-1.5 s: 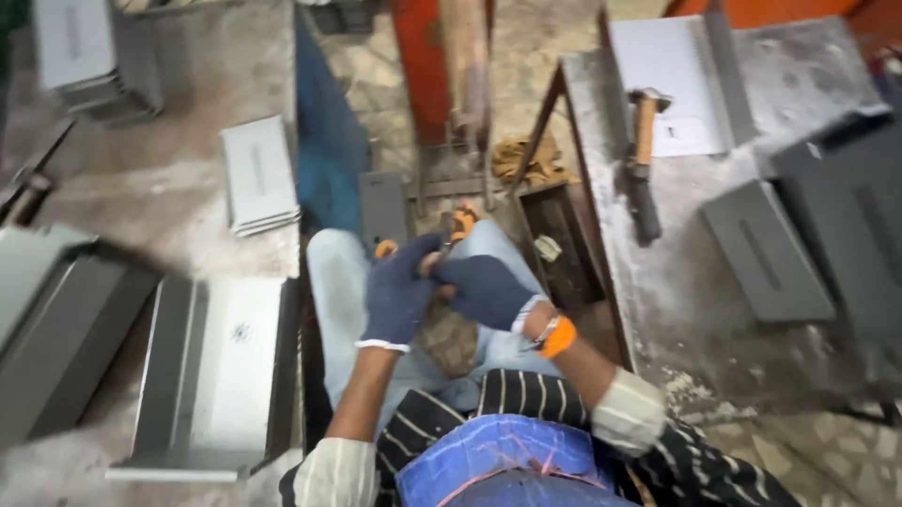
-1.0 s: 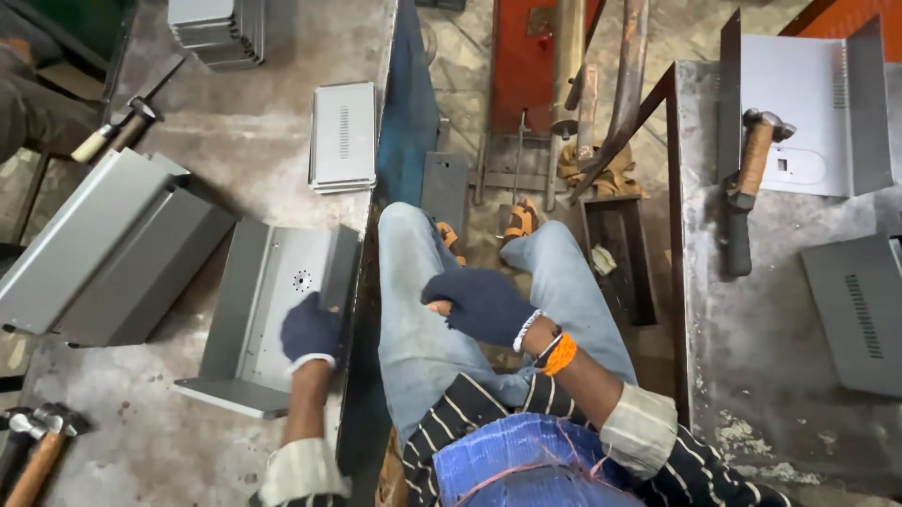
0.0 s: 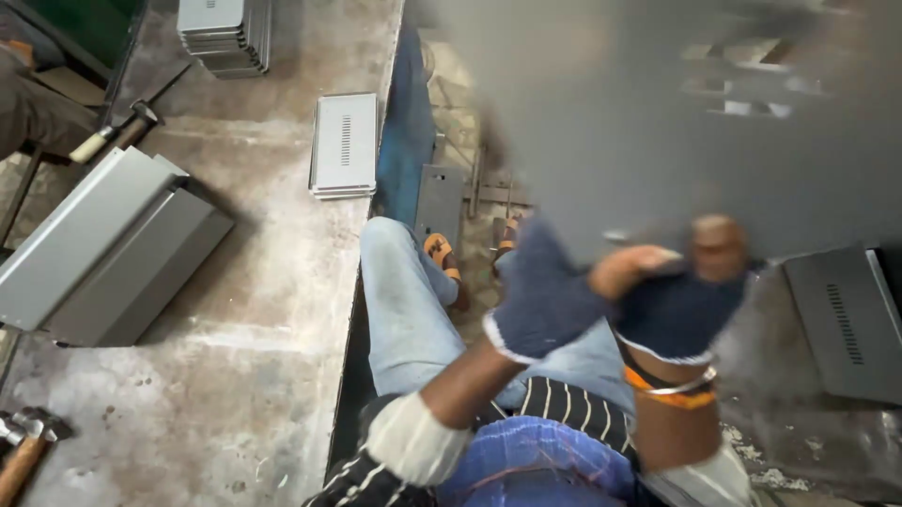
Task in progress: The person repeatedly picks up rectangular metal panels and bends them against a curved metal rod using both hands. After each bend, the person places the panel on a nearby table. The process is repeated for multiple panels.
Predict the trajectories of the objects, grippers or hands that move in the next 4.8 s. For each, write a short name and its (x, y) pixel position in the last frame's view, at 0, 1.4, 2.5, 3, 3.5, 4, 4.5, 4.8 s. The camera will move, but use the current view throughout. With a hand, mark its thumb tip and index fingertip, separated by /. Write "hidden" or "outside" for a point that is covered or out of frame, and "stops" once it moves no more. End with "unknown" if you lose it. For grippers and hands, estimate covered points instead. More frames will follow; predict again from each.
large grey folded metal chassis: (676, 127) (644, 104) (677, 140) (674, 132) (665, 133) (730, 56) (735, 49) (728, 41)
small grey vented end panel: (345, 141) (341, 143) (455, 201) (510, 191) (514, 188) (552, 104) (567, 92) (563, 85)
left hand: (631, 235)/(629, 226) (372, 178)/(361, 177) (474, 223)/(494, 225) (488, 194)/(520, 216) (507, 202)/(511, 190) (577, 206)/(530, 114) (584, 199)/(538, 98) (586, 192)/(537, 97)
right hand: (761, 212)/(721, 171) (615, 217)/(609, 205) (615, 240)/(610, 225) (612, 240)/(600, 225) (612, 233)/(604, 219) (639, 143)/(626, 139) (653, 139)/(639, 133) (647, 134)/(637, 124)

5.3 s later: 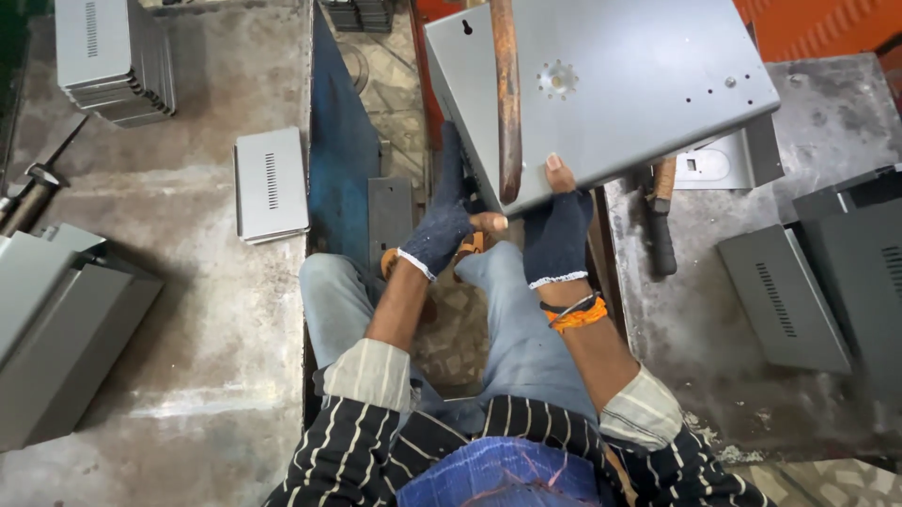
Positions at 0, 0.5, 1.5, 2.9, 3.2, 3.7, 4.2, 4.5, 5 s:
large grey folded metal chassis: (599, 85) (604, 91) (582, 102) (585, 97) (588, 97) (591, 72) (583, 81) (563, 92) (543, 104)
small grey vented end panel: (459, 130) (464, 142) (561, 241) (561, 230) (567, 236) (581, 213) (590, 219) (558, 229) (539, 234)
left hand: (510, 227)/(451, 124) (512, 240)/(455, 143) (457, 206)/(478, 172) (451, 198)/(478, 172) (451, 201)/(474, 177) (476, 196)/(482, 159) (507, 224)/(491, 186) (474, 218)/(437, 169) (446, 227)/(429, 190)
right hand: (555, 166)/(545, 154) (560, 177)/(555, 168) (663, 169)/(640, 162) (664, 166)/(633, 151) (662, 173)/(632, 156) (682, 141)/(655, 133) (682, 133)/(654, 131) (655, 144)/(647, 137) (629, 156)/(613, 137)

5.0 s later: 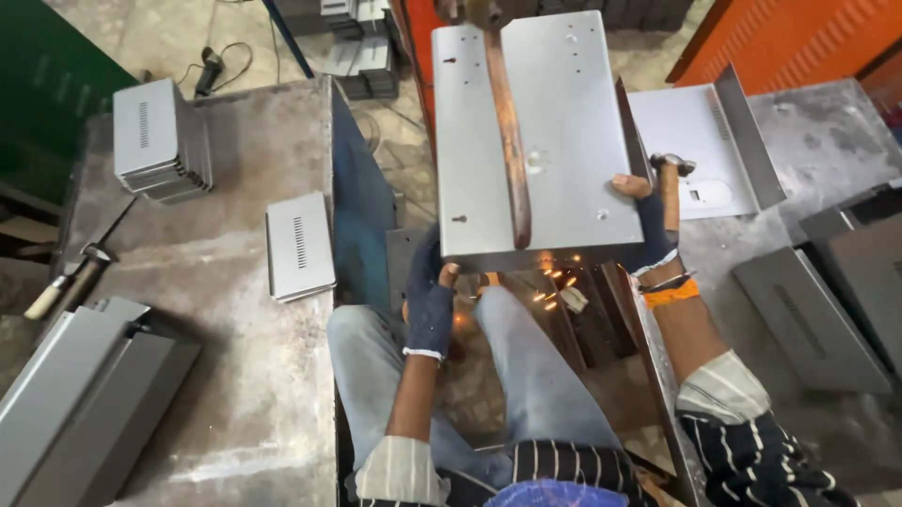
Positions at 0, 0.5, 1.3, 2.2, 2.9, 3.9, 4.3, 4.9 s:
large grey folded metal chassis: (533, 141) (471, 142) (537, 138) (531, 175) (531, 194) (524, 200) (522, 192) (515, 202)
small grey vented end panel: (543, 259) (475, 265) (526, 260) (494, 286) (501, 302) (499, 303) (501, 302) (477, 296)
wooden-handled ball-peen hammer: (669, 190) (669, 190) (669, 190) (667, 183) (614, 362) (604, 301) (581, 294) (672, 265)
left hand: (455, 260)/(436, 227) (397, 259)/(386, 238) (458, 246)/(425, 209) (481, 283)/(454, 253) (487, 293)/(455, 262) (482, 294)/(454, 270) (481, 290)/(453, 265) (447, 267)/(406, 231)
right hand: (618, 180)/(601, 164) (569, 171)/(550, 168) (606, 201)/(580, 190) (649, 210)/(676, 202) (592, 345)/(597, 319) (592, 283)/(589, 262) (578, 276)/(572, 253) (645, 241)/(657, 237)

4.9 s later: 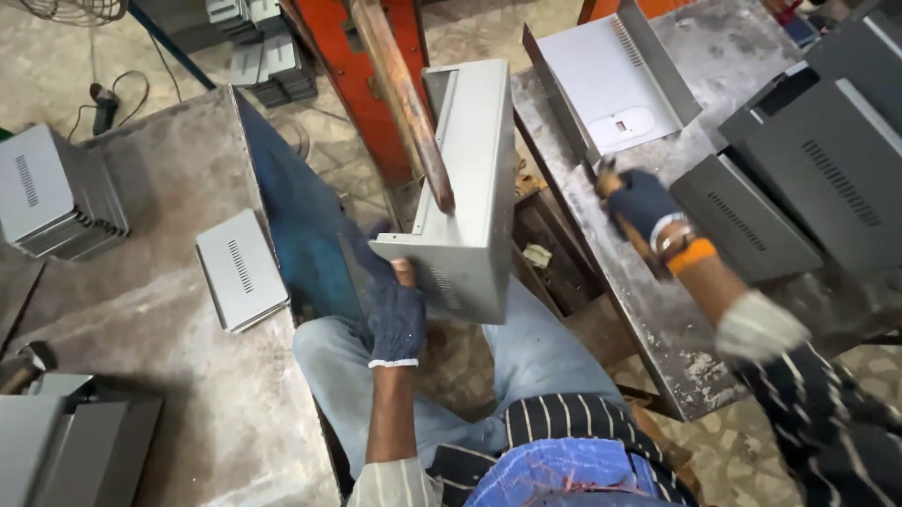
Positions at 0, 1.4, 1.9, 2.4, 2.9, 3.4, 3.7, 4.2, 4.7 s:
large grey folded metal chassis: (462, 176) (559, 130) (563, 129) (570, 138) (547, 116) (539, 126) (546, 143) (573, 215) (489, 302)
small grey vented end panel: (443, 279) (436, 218) (440, 219) (452, 240) (427, 200) (428, 209) (440, 230) (437, 251) (484, 296)
wooden-handled ball-peen hammer: (627, 211) hidden hidden hidden hidden hidden hidden hidden (613, 163)
left hand: (406, 255)/(357, 226) (447, 229)/(417, 160) (449, 223)/(422, 160) (454, 241)/(425, 179) (435, 196)/(410, 141) (359, 177)/(416, 156) (372, 195)/(417, 171) (350, 249)/(390, 217) (370, 292)/(386, 291)
right hand: (599, 192)/(609, 187) (475, 127)/(507, 142) (481, 124)/(516, 140) (491, 157)/(521, 163) (466, 111)/(501, 119) (465, 118)/(499, 125) (473, 138)/(505, 146) (492, 187)/(527, 202) (580, 217)/(556, 239)

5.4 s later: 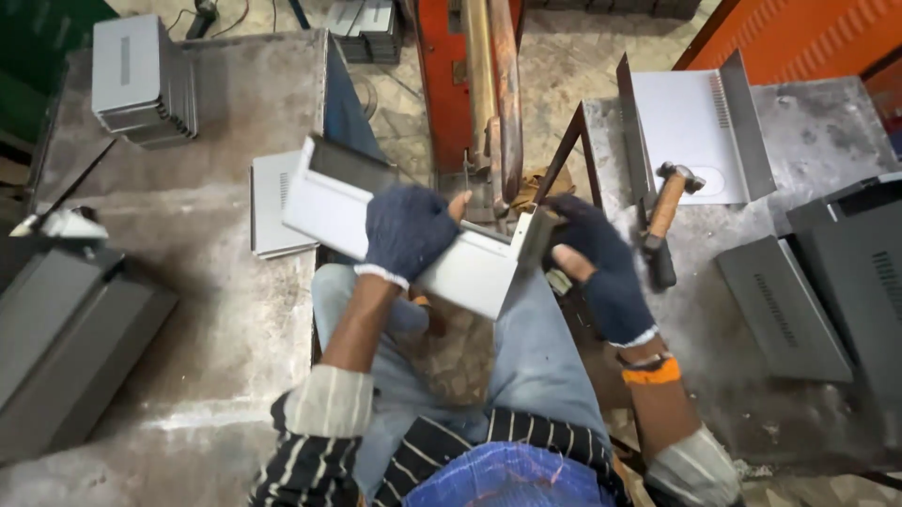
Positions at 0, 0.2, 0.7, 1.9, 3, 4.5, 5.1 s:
large grey folded metal chassis: (409, 237) (388, 165) (380, 145) (383, 155) (401, 123) (431, 250) (848, 370)
small grey vented end panel: (527, 256) (520, 212) (517, 193) (514, 198) (527, 166) (570, 271) (655, 198)
left hand: (466, 190)/(439, 216) (469, 148)/(447, 160) (456, 119)/(430, 136) (455, 130)/(435, 143) (476, 109)/(460, 112) (506, 218)/(483, 230) outside/(896, 420)
right hand: (568, 245)/(571, 199) (515, 225)/(531, 145) (504, 206)/(523, 142) (507, 209)/(514, 150) (541, 142)/(535, 118) (580, 275)/(588, 194) (748, 247)/(739, 220)

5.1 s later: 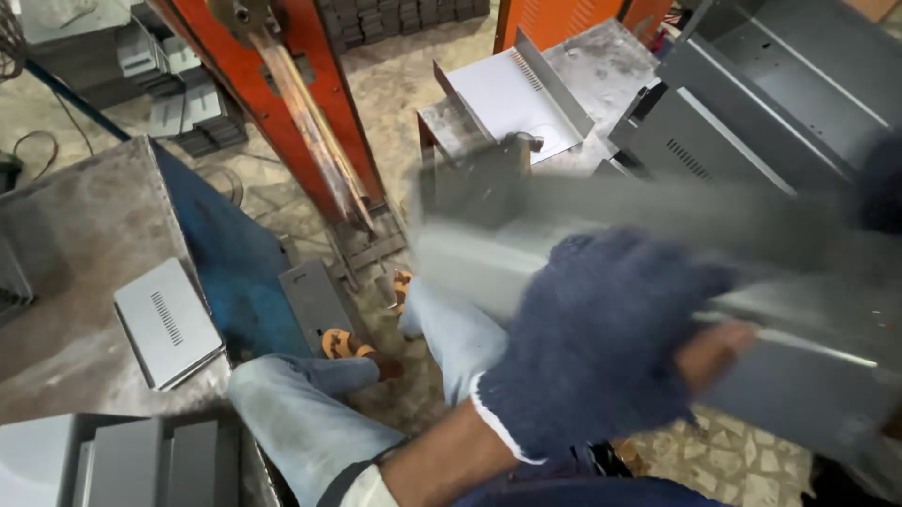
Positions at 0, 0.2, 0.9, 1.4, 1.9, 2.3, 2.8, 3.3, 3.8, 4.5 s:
large grey folded metal chassis: (662, 282) (820, 131) (757, 90) (757, 90) hidden hidden hidden hidden hidden hidden
wooden-handled ball-peen hammer: (524, 155) (524, 155) (524, 155) (549, 165) (525, 182) stops
flat metal file with black handle: (524, 207) (524, 207) (524, 207) (526, 199) (499, 161) (392, 263) (397, 284) (397, 266) (395, 281) (413, 258)
left hand: (708, 312)/(670, 316) (701, 312)/(718, 286) (584, 297)/(576, 295) (538, 292)/(533, 297) (335, 249)/(346, 249) (310, 166)/(320, 146) (322, 181)/(346, 169) (323, 154)/(343, 142) (324, 177)/(344, 170) (339, 217)/(350, 222)
right hand: (571, 211)/(563, 190) (589, 194)/(595, 169) (531, 192)/(569, 156) (540, 212)/(555, 197) (512, 224)/(506, 204) (427, 361)/(412, 319) (414, 319)/(399, 336) (407, 301)/(405, 323) (405, 314)/(400, 328) (518, 328)/(485, 276)

